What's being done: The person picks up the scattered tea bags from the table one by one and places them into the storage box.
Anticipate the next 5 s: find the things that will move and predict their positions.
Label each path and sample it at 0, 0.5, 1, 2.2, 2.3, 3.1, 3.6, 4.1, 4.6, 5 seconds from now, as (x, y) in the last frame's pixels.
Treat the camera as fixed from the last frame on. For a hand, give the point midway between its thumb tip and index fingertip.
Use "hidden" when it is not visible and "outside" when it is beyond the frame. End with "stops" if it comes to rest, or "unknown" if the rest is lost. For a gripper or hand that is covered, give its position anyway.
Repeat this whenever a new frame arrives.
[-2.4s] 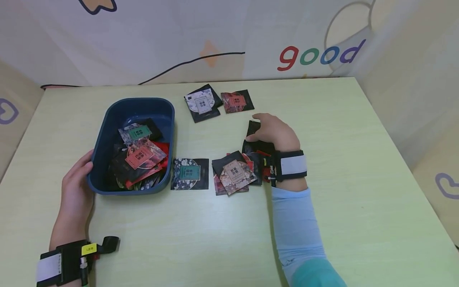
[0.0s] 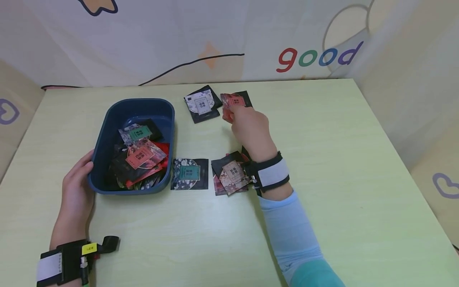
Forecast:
black tea bag with reddish front: (229, 113) (184, 121) (139, 154) (128, 165) (128, 165) (130, 171) stops
black tea bag with beige label: (232, 172) (232, 172) (232, 172) (232, 172) (232, 172) (232, 172) (231, 172) (232, 153) (199, 119) (141, 144)
right hand: (235, 119) (194, 119) (151, 154) (154, 165) (161, 162) (232, 143) (236, 162) (241, 145) (216, 121) (164, 140)

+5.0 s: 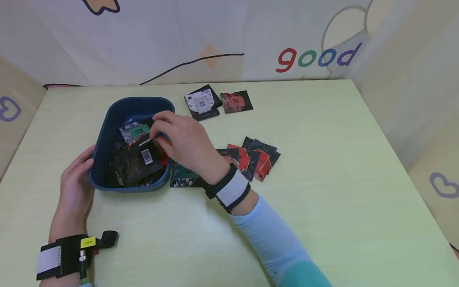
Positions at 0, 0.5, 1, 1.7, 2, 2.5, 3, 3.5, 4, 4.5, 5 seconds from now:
black tea bag with beige label: (141, 142) (125, 151) (119, 150) (122, 145) stops
black tea bag with teal label: (185, 175) (185, 175) (185, 175) (185, 175) (185, 175) (186, 171) (189, 173) (194, 159) (175, 135) (141, 154) (129, 158)
right hand: (164, 138) (145, 158) (144, 156) (197, 147) (203, 159) (197, 172) (198, 166) (209, 154) (191, 138) (155, 156) (150, 166)

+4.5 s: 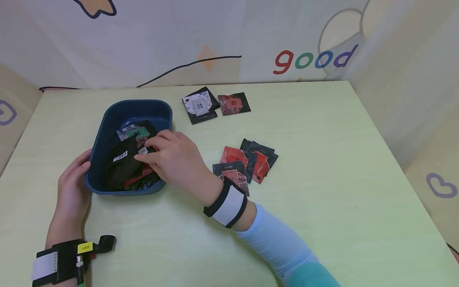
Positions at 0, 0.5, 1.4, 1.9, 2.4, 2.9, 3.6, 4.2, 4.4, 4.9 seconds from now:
black tea bag with teal label: (139, 157) (127, 161) (123, 160) stops
black tea bag with pink label: (231, 176) (231, 176) (231, 176) (231, 176) (231, 176) (228, 182) (228, 184) (219, 168) (210, 159) (172, 116)
right hand: (152, 158) (147, 169) (168, 152) (193, 153) (212, 162) (224, 167) (222, 168) (219, 152) (217, 145) (188, 114)

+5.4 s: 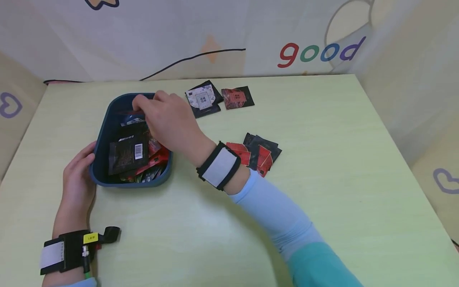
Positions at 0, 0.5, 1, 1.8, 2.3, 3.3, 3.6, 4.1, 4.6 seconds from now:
black tea bag with pink label: (129, 112) (134, 129) (148, 125) stops
red and black tea bag: (241, 155) (241, 155) (241, 155) (241, 155) (241, 155) (236, 161) (233, 158) (232, 149) (185, 117)
right hand: (152, 114) (152, 134) (154, 147) (200, 160) (226, 156) (238, 155) (237, 155) (240, 145) (200, 120)

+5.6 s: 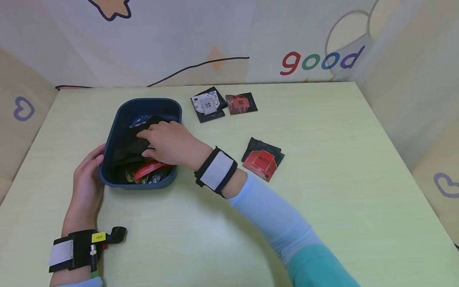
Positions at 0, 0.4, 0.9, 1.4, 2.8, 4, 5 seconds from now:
red and black tea bag: (262, 162) (262, 162) (262, 162) (262, 162) (261, 158) (227, 108) (150, 129)
right hand: (151, 145) (159, 141) (202, 141) (231, 150) (263, 148) (235, 109) (170, 132)

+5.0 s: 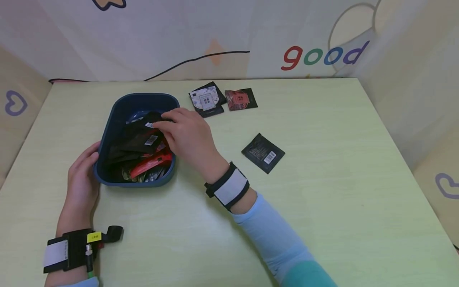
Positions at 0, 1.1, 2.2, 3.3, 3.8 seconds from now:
black tea bag with barcode: (263, 153) (263, 153) (263, 153) (257, 152) (251, 136)
right hand: (167, 130) (152, 153) (222, 130) (257, 142) (251, 124)

